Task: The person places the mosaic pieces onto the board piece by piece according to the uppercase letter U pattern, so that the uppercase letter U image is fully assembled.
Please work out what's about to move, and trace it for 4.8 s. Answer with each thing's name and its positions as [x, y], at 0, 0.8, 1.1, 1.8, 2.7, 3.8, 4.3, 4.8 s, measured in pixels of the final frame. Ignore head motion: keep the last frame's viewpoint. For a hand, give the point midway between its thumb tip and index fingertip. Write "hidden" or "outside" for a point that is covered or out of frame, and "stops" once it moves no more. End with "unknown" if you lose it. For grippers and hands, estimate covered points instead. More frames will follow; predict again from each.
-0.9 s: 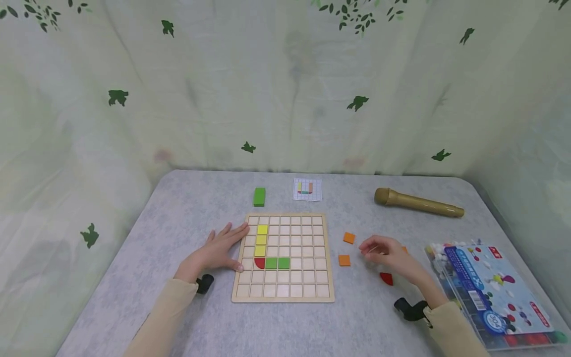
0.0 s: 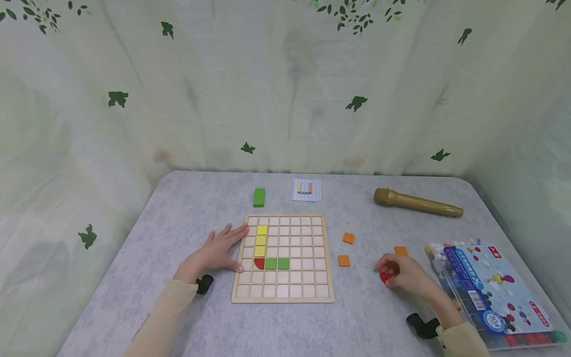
red quarter-circle tile: [385, 277] [351, 263] [339, 256] [319, 251] [302, 259] [295, 263] stops
right hand: [372, 276] [341, 259] [327, 253] [307, 251] [296, 255] [291, 255] [316, 242] [336, 247]

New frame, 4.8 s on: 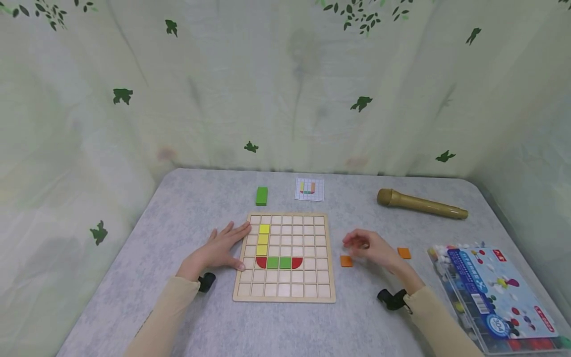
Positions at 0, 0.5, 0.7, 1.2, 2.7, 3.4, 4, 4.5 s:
orange square tile: [346, 261] [346, 261] [345, 260] [341, 256] [297, 251] stops
right hand: [339, 248] [338, 257] [339, 259] [333, 252] [288, 247] [293, 242] [322, 229] [342, 230]

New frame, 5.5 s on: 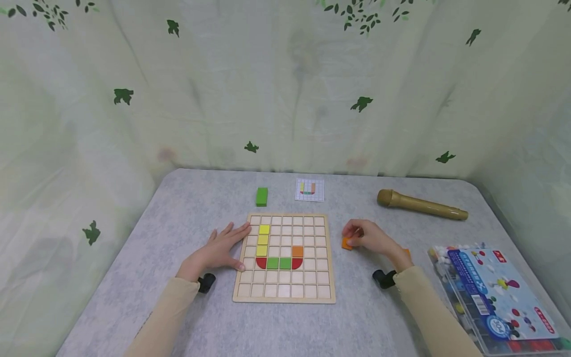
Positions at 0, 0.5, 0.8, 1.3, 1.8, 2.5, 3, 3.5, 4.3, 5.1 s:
orange square tile: [347, 243] [332, 238] [318, 236] [300, 238] stops
orange square tile: [408, 254] [408, 254] [408, 254] [408, 254] [408, 254] [408, 254] [408, 254] [408, 254] [394, 252] [340, 233]
right hand: [337, 239] [321, 233] [308, 231] [292, 233] [289, 236] [306, 231] [347, 231] [380, 237] [384, 251] [333, 229]

